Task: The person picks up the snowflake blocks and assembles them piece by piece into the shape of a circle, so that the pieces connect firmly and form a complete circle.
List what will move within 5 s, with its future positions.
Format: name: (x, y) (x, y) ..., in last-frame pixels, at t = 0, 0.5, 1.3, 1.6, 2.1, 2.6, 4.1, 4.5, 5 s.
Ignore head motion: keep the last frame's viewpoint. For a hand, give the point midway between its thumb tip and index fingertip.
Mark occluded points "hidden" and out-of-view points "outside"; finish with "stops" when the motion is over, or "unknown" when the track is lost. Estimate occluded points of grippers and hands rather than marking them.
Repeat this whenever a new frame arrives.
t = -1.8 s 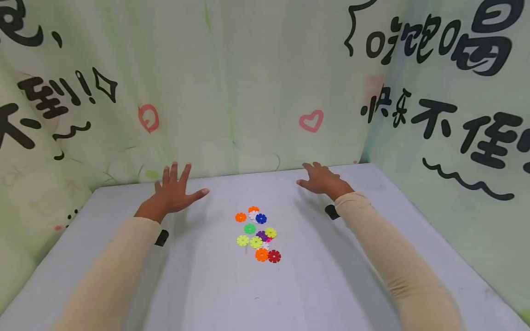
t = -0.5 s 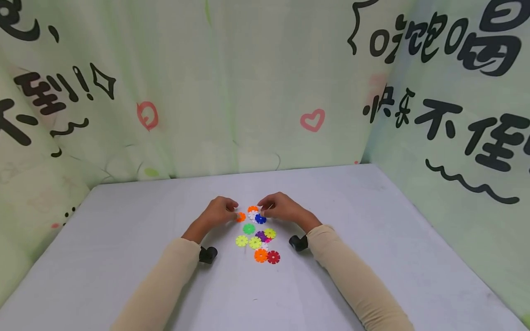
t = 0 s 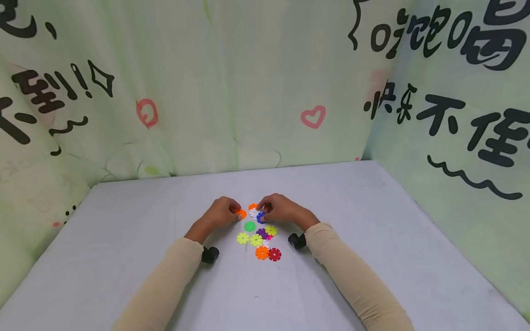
blue snowflake block: (261, 217) (261, 218) (252, 205) (252, 202) (250, 204) (249, 204) (244, 207) (243, 204) (242, 200)
white snowflake block: (253, 212) (253, 212) hidden hidden hidden hidden (254, 201) stops
left hand: (249, 213) (249, 212) (252, 206) (252, 203) (252, 203) (249, 203) (246, 205) (245, 203) (244, 200)
right hand: (267, 215) (267, 215) (263, 204) (262, 202) (260, 203) (261, 206) (264, 198) stops

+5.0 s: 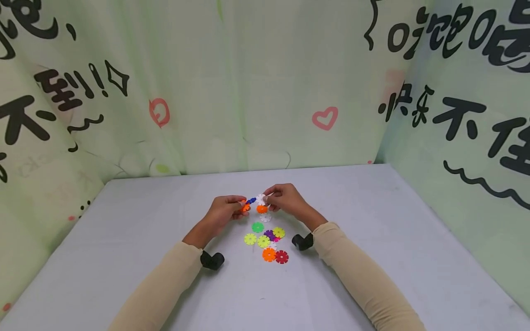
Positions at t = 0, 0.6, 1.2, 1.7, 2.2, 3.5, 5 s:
orange snowflake block: (246, 209) (251, 209) (244, 213) (238, 214) (237, 219) (238, 221) hidden
blue snowflake block: (251, 200) (256, 202) (249, 205) (243, 208) (242, 210) stops
white snowflake block: (261, 200) (263, 198) (256, 200) (249, 199) (249, 204) stops
white snowflake block: (265, 218) (265, 218) (265, 218) (265, 218) (265, 218) (261, 201) (254, 205)
right hand: (271, 196) (271, 195) (265, 195) (273, 207) (272, 216) (268, 201) (263, 205)

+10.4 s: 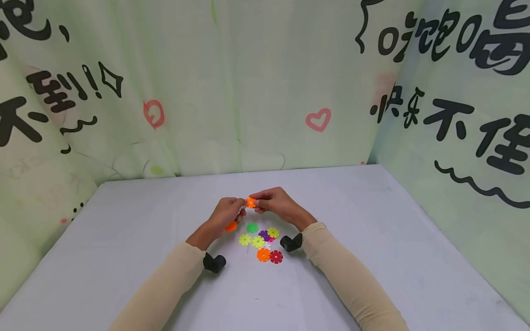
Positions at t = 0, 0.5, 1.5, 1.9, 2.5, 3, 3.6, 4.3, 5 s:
orange snowflake block: (232, 226) (231, 228) (228, 231) (227, 235) (228, 237) (228, 237) (231, 238) stops
orange snowflake block: (251, 202) (252, 206) (239, 201) (240, 206) (242, 208) (241, 209) (244, 208) stops
yellow snowflake block: (273, 233) (273, 233) (273, 233) (273, 233) (272, 235) (273, 237) (272, 232) (260, 209) (256, 206)
right hand: (260, 200) (261, 202) (279, 223) (280, 226) (279, 231) (279, 235) (274, 229) (266, 205) (264, 204)

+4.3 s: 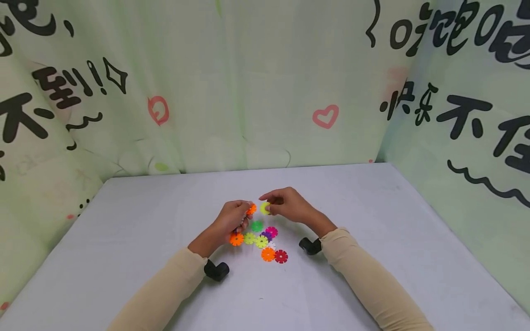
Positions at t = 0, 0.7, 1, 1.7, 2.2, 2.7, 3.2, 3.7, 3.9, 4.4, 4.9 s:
orange snowflake block: (252, 210) (252, 208) (252, 208) (251, 207) (243, 204) (241, 205) (241, 211) (242, 212) (244, 213) stops
yellow snowflake block: (265, 208) (261, 205) (259, 205) (257, 203) (250, 202) (248, 200) (247, 204) (249, 206) stops
yellow snowflake block: (262, 242) (262, 242) (262, 242) (262, 242) (262, 242) (262, 242) (260, 242) (264, 236) (265, 233) (265, 223) (262, 208)
left hand: (260, 205) (260, 202) (261, 203) (259, 202) (251, 198) (248, 200) (254, 199) (258, 202) stops
right hand: (271, 204) (269, 203) (268, 204) (265, 203) (268, 207) (269, 231) (267, 241) (271, 235) (272, 232) (271, 221) (270, 206)

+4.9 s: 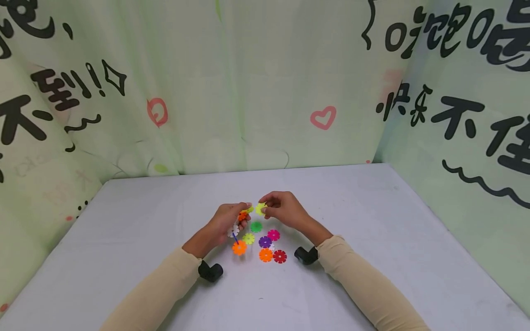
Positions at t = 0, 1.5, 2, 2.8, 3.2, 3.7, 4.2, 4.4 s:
yellow snowflake block: (261, 209) (257, 207) (258, 209) (250, 205) (247, 207) stops
purple snowflake block: (265, 242) (265, 242) (265, 242) (265, 242) (265, 242) (264, 241) (267, 229) (265, 221)
right hand: (268, 207) (265, 205) (266, 206) (273, 227) (270, 234) (270, 238) (273, 225) (272, 219)

